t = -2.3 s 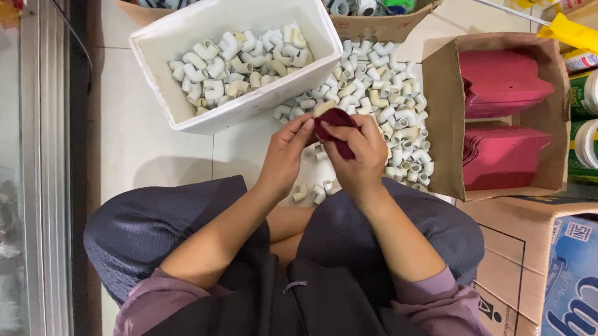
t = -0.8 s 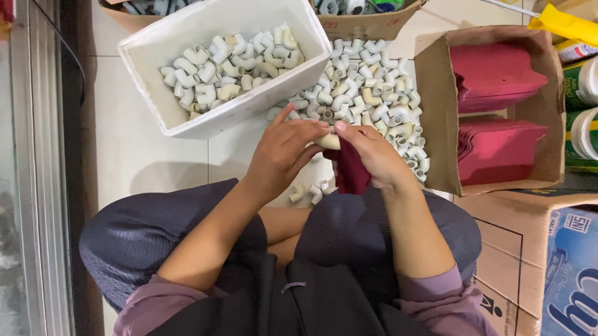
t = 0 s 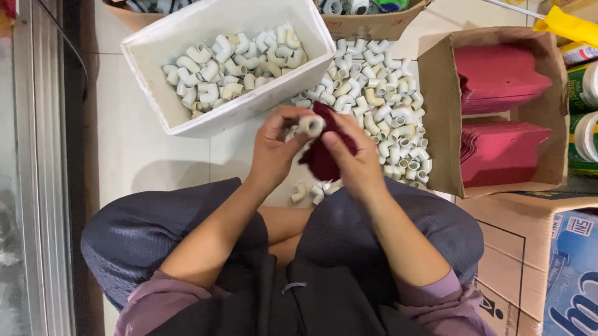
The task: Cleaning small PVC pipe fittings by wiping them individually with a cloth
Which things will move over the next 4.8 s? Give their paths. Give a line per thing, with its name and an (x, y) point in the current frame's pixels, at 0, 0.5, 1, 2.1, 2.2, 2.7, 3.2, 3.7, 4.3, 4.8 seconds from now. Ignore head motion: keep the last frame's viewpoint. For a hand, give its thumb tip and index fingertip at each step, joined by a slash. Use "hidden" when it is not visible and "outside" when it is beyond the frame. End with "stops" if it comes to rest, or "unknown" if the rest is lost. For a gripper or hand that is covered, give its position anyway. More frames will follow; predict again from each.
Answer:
maroon cloth: (326, 149) (373, 112) (384, 103) (325, 136) (334, 147) (335, 133) (331, 159) (334, 129) (336, 125) (344, 129)
cream PVC elbow fitting: (299, 192) (299, 192) hidden (314, 131) (318, 134) (312, 123) (308, 114) (318, 137) (316, 123) (317, 129)
left hand: (318, 132)/(310, 113) (277, 94)/(267, 82) (292, 196)/(299, 196) (317, 142)/(313, 122) (319, 145)/(316, 123) (316, 132)/(310, 113) (303, 116)/(309, 109) (315, 130)/(318, 117) (315, 135)/(324, 133) (317, 134)/(303, 122)
right hand: (323, 138)/(321, 118) (356, 117)/(370, 93) (378, 112)/(381, 84) (333, 121)/(320, 110) (336, 122)/(319, 115) (314, 139)/(324, 123) (313, 138)/(318, 143) (320, 135)/(318, 111) (318, 133)/(321, 108) (321, 139)/(329, 131)

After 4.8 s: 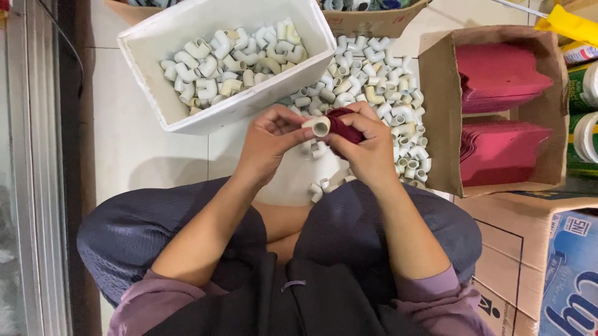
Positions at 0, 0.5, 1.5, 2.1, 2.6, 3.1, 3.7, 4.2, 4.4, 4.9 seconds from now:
maroon cloth: (344, 127) (351, 124) (388, 110) (318, 142) (311, 133) (323, 141) (319, 145) (320, 127) (324, 146) (329, 113)
white PVC elbow fitting: (320, 149) (320, 149) (319, 156) (306, 142) (287, 127) (292, 128) (294, 128) (303, 129) (299, 126) (285, 114)
left hand: (317, 132)/(303, 120) (235, 77)/(233, 75) (303, 163)/(306, 158) (306, 150)/(305, 149) (292, 135)/(299, 123) (307, 138)/(295, 110) (289, 120)/(299, 114) (300, 134)/(306, 125) (301, 132)/(292, 116) (287, 120)/(278, 102)
right hand: (321, 138)/(328, 129) (343, 114)/(343, 106) (376, 100)/(391, 87) (317, 118)/(308, 113) (303, 142)/(304, 122) (303, 150)/(310, 133) (304, 136)/(309, 132) (300, 138)/(307, 122) (301, 138)/(308, 134) (324, 118)/(325, 109)

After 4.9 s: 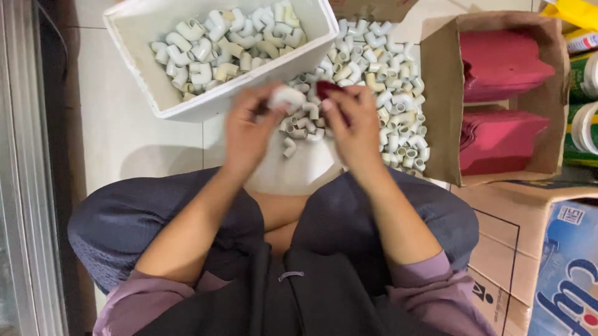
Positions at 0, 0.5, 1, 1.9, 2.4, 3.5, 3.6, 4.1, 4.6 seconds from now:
maroon cloth: (331, 98) (481, 103) (478, 91) (418, 93) (300, 126) (300, 126) (318, 107) (318, 155) (298, 127)
white PVC elbow fitting: hidden hidden hidden hidden (292, 113) (284, 100) (285, 100) (306, 113) (286, 102)
left hand: (287, 105)/(278, 86) (361, 140)/(366, 107) (415, 172)/(421, 168) (302, 146)/(306, 146) (301, 123)/(291, 110) (272, 98)/(276, 107) (273, 96)/(282, 98) (305, 123)/(299, 97) (282, 111)/(295, 105)
right hand: (326, 103)/(327, 93) (516, 73)/(508, 75) (509, 62)/(497, 56) (432, 68)/(425, 64) (304, 132)/(299, 107) (292, 126)/(293, 129) (317, 121)/(313, 111) (319, 129)/(310, 118) (293, 135)/(295, 132)

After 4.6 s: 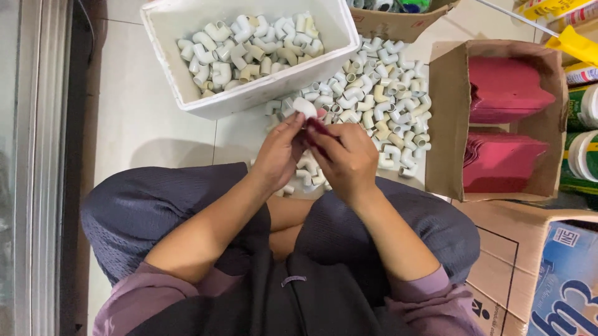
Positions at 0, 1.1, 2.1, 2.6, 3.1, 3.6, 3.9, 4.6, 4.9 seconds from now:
maroon cloth: (318, 131) (338, 149) (372, 113) (319, 120) (329, 154) (339, 126) (342, 134) (347, 132) (348, 133)
white PVC elbow fitting: (305, 108) (326, 134) (184, 36) stops
left hand: (302, 115)/(314, 111) (331, 140)/(332, 128) (277, 139)/(280, 138) (317, 124)/(317, 126) (314, 114)/(310, 114) (317, 117)/(317, 111) (330, 128)/(324, 108) (322, 118)/(311, 100) (323, 119)/(320, 105)
right hand: (312, 138)/(315, 136) (331, 127)/(333, 128) (375, 101)/(370, 101) (324, 122)/(319, 107) (333, 127)/(319, 117) (317, 131)/(336, 120) (332, 123)/(339, 116) (336, 129)/(337, 119) (357, 111)/(347, 115)

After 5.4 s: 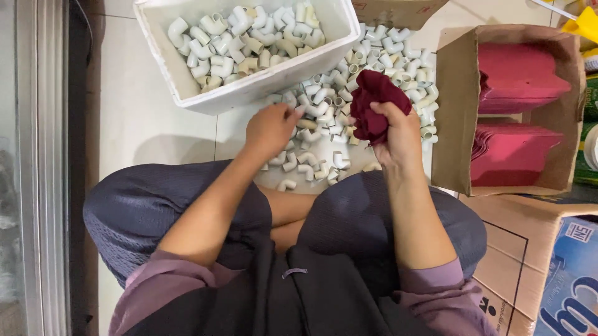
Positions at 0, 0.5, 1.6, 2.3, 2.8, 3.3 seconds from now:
maroon cloth: (377, 105) (371, 109) (342, 123) (327, 141) (320, 137) (325, 122)
cream PVC elbow fitting: hidden (301, 111) (320, 118) (317, 104) (315, 101) (315, 115)
left hand: (301, 112)/(294, 118) (305, 123)/(296, 117) (310, 113)/(323, 109) (313, 107)/(310, 95) (314, 107)/(303, 90) (323, 126)/(313, 94)
right hand: (363, 97)/(379, 90) (364, 93)/(374, 92) (324, 127)/(333, 105) (324, 122)/(328, 118) (319, 126)/(316, 114) (328, 117)/(327, 108)

